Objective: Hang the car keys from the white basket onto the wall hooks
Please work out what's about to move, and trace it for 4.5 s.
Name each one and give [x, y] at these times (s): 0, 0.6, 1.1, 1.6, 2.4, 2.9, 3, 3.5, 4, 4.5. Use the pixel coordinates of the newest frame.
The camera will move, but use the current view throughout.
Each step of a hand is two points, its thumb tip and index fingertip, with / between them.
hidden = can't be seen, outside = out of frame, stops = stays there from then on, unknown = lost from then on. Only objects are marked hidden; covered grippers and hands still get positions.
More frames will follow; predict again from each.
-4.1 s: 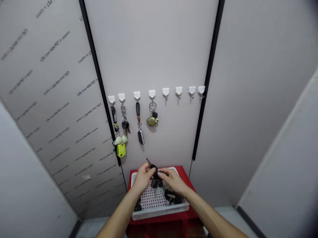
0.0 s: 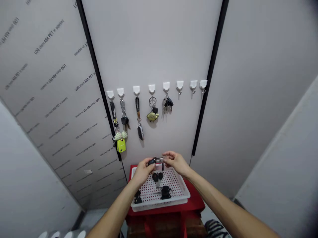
black car keys on ring: [156, 162] [161, 161] [184, 106] [182, 106] [179, 105] stops
bunch of black-headed keys: [165, 192] [165, 192] [165, 192] [165, 192] [166, 192] [160, 184] [160, 182] [168, 166] [192, 102] [190, 103]
left hand: [156, 165]/[156, 161] [162, 160]/[164, 159] [185, 112]/[185, 105] [174, 124]/[174, 117] [158, 192]/[160, 184] [161, 189]/[162, 178] [162, 189]/[164, 180] [166, 168]/[170, 167] [192, 108]/[193, 99] [186, 123]/[186, 115]
right hand: [164, 160]/[163, 156] [163, 152]/[162, 148] [183, 94]/[184, 93] unknown

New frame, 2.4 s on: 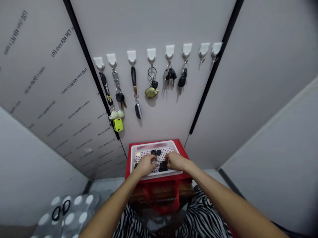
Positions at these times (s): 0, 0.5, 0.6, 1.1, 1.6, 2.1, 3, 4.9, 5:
bunch of black-headed keys: [163, 166] [158, 159] [159, 157] [166, 143] [200, 72] [196, 74] stops
pair of black-headed keys: [156, 153] [156, 153] [156, 153] [156, 153] [156, 153] [156, 153] [155, 157] [211, 74] [211, 74]
left hand: [156, 166]/[158, 160] [159, 164]/[160, 154] [159, 164]/[161, 156] [165, 145]/[169, 144] [201, 77]/[202, 66] [190, 97]/[191, 88] [151, 158]/[152, 150] [153, 123]/[153, 116] [149, 119]/[147, 111]
right hand: [169, 165]/[165, 164] [162, 156]/[157, 155] [161, 154]/[157, 154] [170, 135]/[168, 135] [207, 57]/[204, 57] [210, 61]/[205, 60] [157, 152]/[155, 155] [186, 109]/[181, 105] [181, 111]/[177, 103]

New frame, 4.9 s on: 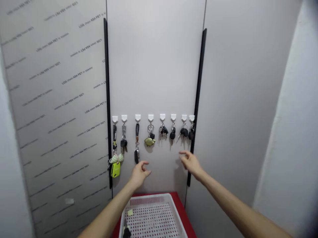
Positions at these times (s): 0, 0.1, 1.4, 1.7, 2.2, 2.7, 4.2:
neon yellow fob keychain: [116, 162] [116, 162] [120, 138] [121, 166] [147, 217] stops
keys with grey strap: [124, 141] [124, 141] [113, 112] [134, 138] [164, 218] stops
black car fob with leather strap: [137, 145] [137, 145] [138, 126] [139, 172] [161, 237] stops
olive charm keychain: [150, 139] [150, 139] [150, 139] [150, 139] [150, 139] [156, 133] [151, 132]
bunch of black and silver keys: [163, 132] [163, 132] [163, 132] [163, 132] [163, 132] [161, 135] [155, 144]
black car keys on ring: [172, 134] [172, 134] [172, 134] [172, 134] [172, 134] [169, 130] [160, 137]
left hand: [150, 171]/[150, 163] [146, 167]/[145, 158] [119, 116]/[115, 114] [137, 149]/[135, 145] [149, 159]/[146, 150] [161, 134]/[160, 133] [152, 121]/[151, 124]
right hand: [177, 160]/[173, 155] [173, 161]/[169, 153] [140, 118]/[136, 121] [143, 158]/[141, 160] [171, 154]/[169, 153] [166, 129]/[169, 126] [165, 134]/[165, 130]

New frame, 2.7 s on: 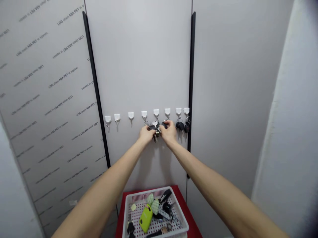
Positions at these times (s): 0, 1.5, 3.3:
bunch of black and silver keys: [157, 131] [149, 141] hidden
black car keys on ring: [164, 126] [154, 133] hidden
left hand: [155, 131]/[154, 129] [144, 118]/[145, 121] [147, 218]/[146, 217]
right hand: [160, 125]/[163, 122] [157, 131]/[157, 126] [166, 204]/[163, 196]

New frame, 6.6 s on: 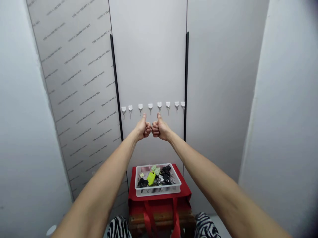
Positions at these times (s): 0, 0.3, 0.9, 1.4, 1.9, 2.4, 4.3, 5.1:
neon yellow fob keychain: [153, 176] [153, 176] [153, 176] [154, 175] [153, 165] [147, 163] [143, 169] [132, 140]
left hand: [144, 113]/[148, 127] [142, 116]/[146, 129] [146, 154]/[146, 160] [151, 172]/[153, 169] [145, 155]/[154, 160] [146, 152]/[145, 154] unknown
right hand: [161, 113]/[159, 126] [158, 115]/[155, 128] [148, 155]/[152, 161] [154, 164]/[153, 168] [155, 153]/[156, 156] [151, 151]/[150, 155] [139, 150]/[136, 154] [123, 117]/[126, 121]

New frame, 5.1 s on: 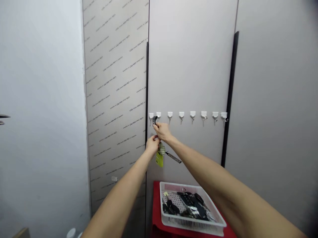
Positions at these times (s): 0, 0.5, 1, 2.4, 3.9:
neon yellow fob keychain: [160, 151] [155, 150] [154, 150] [151, 152] [151, 152]
left hand: [161, 138]/[161, 137] [156, 137]/[156, 137] [156, 139]/[156, 138] [171, 197]/[173, 192] [176, 179]/[175, 182]
right hand: [154, 125]/[155, 129] [151, 126]/[151, 129] [152, 127]/[152, 129] [185, 204]/[189, 203] [181, 180]/[178, 185]

